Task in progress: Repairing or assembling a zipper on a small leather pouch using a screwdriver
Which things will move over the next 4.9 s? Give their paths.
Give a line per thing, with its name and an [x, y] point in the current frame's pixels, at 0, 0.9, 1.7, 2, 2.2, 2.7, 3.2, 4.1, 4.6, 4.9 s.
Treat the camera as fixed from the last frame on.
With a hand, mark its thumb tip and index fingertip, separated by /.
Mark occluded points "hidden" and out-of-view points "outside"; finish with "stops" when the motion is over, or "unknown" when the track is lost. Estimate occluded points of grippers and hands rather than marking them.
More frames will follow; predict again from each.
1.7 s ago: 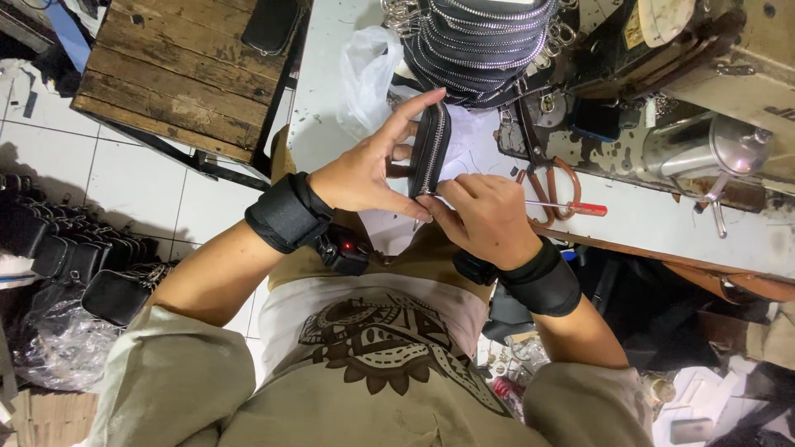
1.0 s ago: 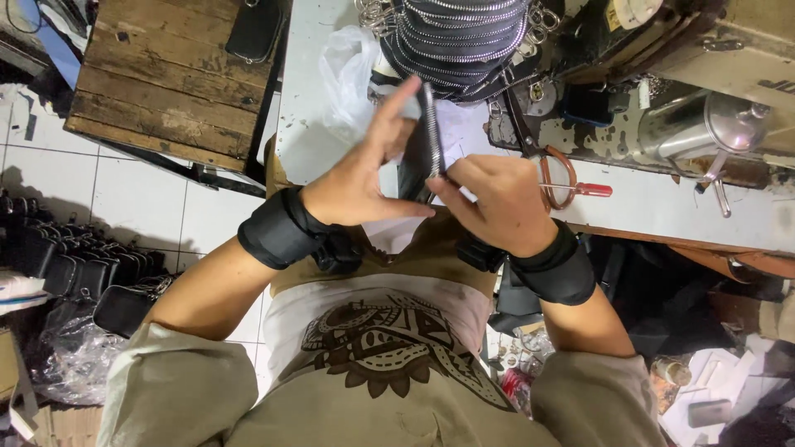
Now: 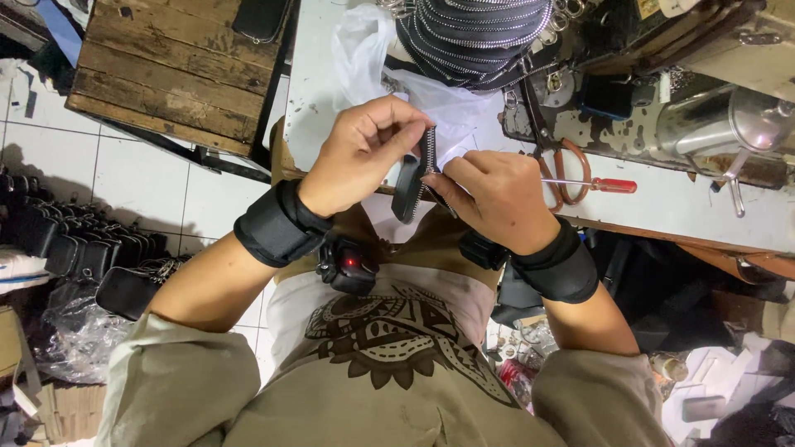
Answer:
small black leather zipper pouch: [415, 178] [395, 185] [368, 175] [371, 176] [376, 175] [380, 177] [390, 177] stops
red-handled screwdriver: [556, 181] [548, 162] [571, 142] [571, 132] [570, 135] [600, 162] stops
left hand: [422, 124]/[430, 123] [428, 138]/[427, 142] [394, 112]/[389, 125] [394, 112]/[392, 122] [392, 110]/[392, 119] [394, 111]/[398, 123] [409, 125]/[409, 120] [401, 119]/[407, 125] stops
right hand: [431, 172]/[456, 182] [423, 154]/[448, 162] [579, 149]/[568, 116] [575, 134]/[564, 113] [571, 136]/[570, 121] [400, 139]/[411, 142] [401, 144]/[412, 150] [403, 142]/[412, 148] [406, 144]/[412, 151] [407, 146]/[412, 155]

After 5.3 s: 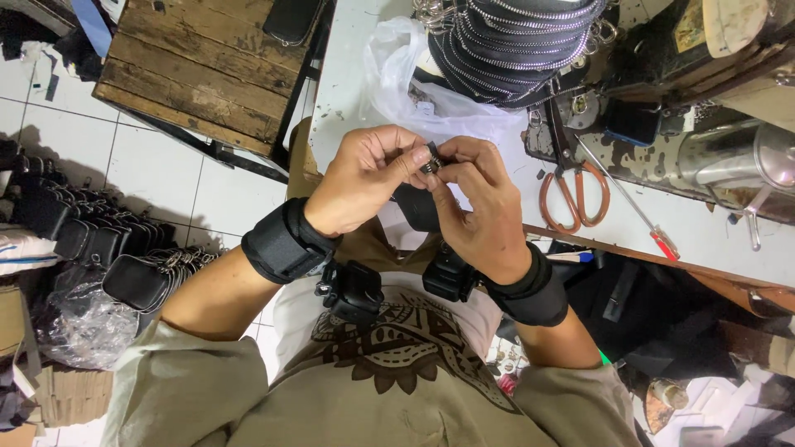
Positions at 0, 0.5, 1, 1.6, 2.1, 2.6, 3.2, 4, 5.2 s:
right hand: [433, 173]/[439, 180] [437, 172]/[443, 179] [434, 173]/[440, 180] [436, 166]/[434, 161] [420, 177]/[430, 168] stops

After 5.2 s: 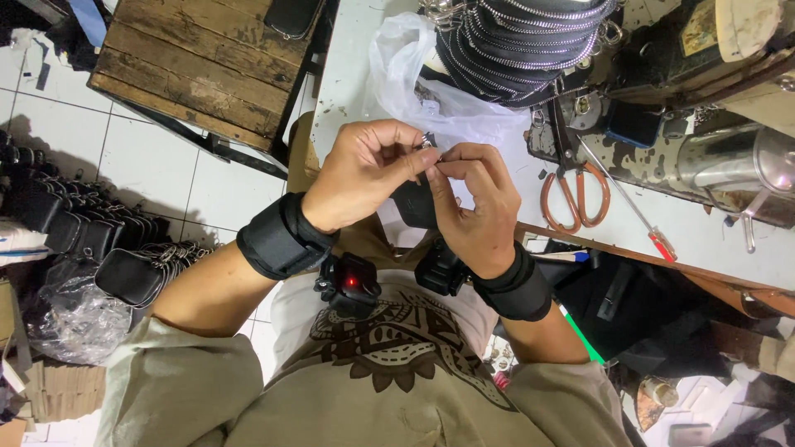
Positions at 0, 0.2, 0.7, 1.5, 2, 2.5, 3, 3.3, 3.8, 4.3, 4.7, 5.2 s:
left hand: [440, 156]/[439, 151] [437, 149]/[437, 146] [420, 133]/[428, 134] [424, 138]/[428, 142] [423, 141]/[427, 144] [427, 140]/[430, 143] [428, 142]/[432, 145] [428, 144]/[432, 144] [428, 144]/[432, 147] [431, 141]/[435, 149] [438, 139]/[435, 153] [429, 139]/[430, 153]
right hand: [435, 164]/[439, 171] [432, 167]/[440, 174] [436, 162]/[443, 165] [449, 161]/[445, 159] [455, 151]/[452, 147] [454, 152]/[447, 160] [446, 157]/[442, 154] [438, 170]/[439, 169] [436, 174]/[436, 174] [436, 169]/[438, 175] [437, 168]/[436, 176] [442, 165]/[441, 173]

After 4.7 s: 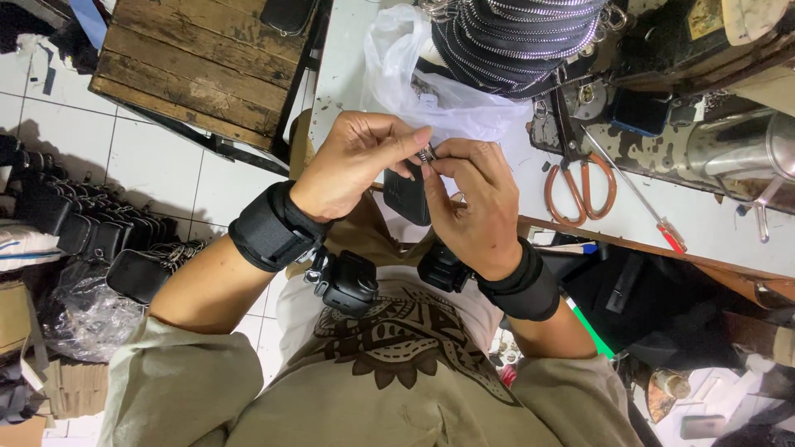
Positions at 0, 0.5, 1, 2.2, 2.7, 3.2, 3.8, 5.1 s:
left hand: [431, 133]/[430, 147] [423, 133]/[425, 147] [430, 137]/[426, 146] [428, 127]/[429, 141] [432, 131]/[434, 142] [434, 137]/[434, 147] [436, 133]/[436, 146] [446, 142]/[438, 152]

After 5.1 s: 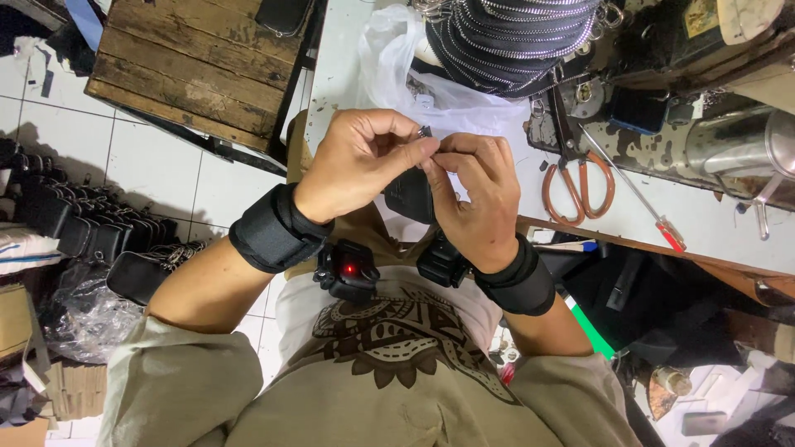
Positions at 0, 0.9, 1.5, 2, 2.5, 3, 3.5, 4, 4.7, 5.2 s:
small black leather zipper pouch: [410, 191] [412, 190] [412, 189] [409, 190] [426, 192] [408, 177] [405, 169] [404, 177] [421, 160] [425, 148]
red-handled screwdriver: [632, 186] [632, 186] [632, 186] [632, 186] [632, 186] [613, 160] [649, 175] [562, 162] [572, 152] [563, 177]
left hand: [446, 141]/[437, 151] [434, 134]/[435, 140] [409, 112]/[429, 144] [416, 118]/[420, 152] [437, 135]/[437, 154] [432, 116]/[419, 135] [436, 102]/[420, 125] [443, 117]/[412, 138] [434, 98]/[421, 114] [446, 156]/[440, 133]
right hand: [429, 154]/[436, 163] [432, 156]/[435, 162] [432, 152]/[439, 162] [427, 155]/[437, 163] [448, 164]/[456, 164] [616, 159]/[615, 150] [633, 170]/[623, 147] [508, 153]/[486, 144] [425, 178]/[469, 190] [434, 164]/[459, 173]

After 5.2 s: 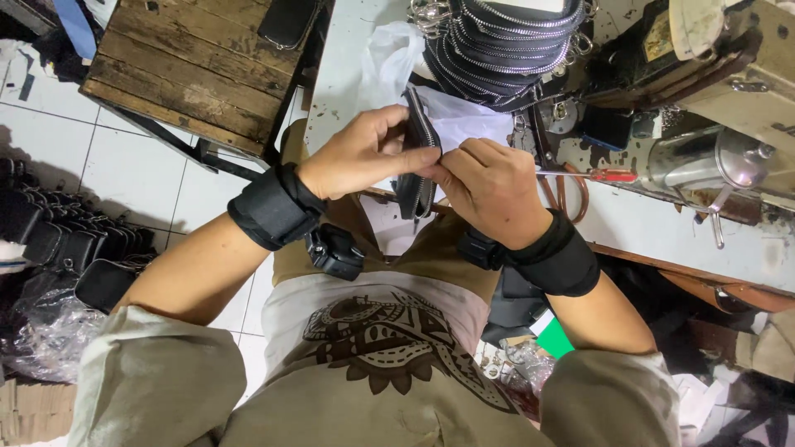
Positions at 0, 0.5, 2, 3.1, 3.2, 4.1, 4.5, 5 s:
small black leather zipper pouch: [419, 149] [416, 144] [400, 111] [401, 129] stops
red-handled screwdriver: [547, 173] [530, 208] [511, 218] [518, 196] [517, 189] [519, 193] [516, 198] [529, 201]
left hand: [440, 155]/[432, 137] [434, 172]/[408, 105] [420, 108]/[400, 70] [415, 121]/[403, 89] [415, 120]/[401, 89] [419, 114]/[402, 93] [420, 111]/[404, 85] [420, 109]/[403, 86]
right hand: [427, 164]/[450, 174] [411, 199]/[434, 205] [398, 241]/[393, 216] [444, 179]/[433, 171] [442, 180]/[430, 176] [434, 175]/[431, 156] [419, 183]/[437, 193] [409, 186]/[432, 192]

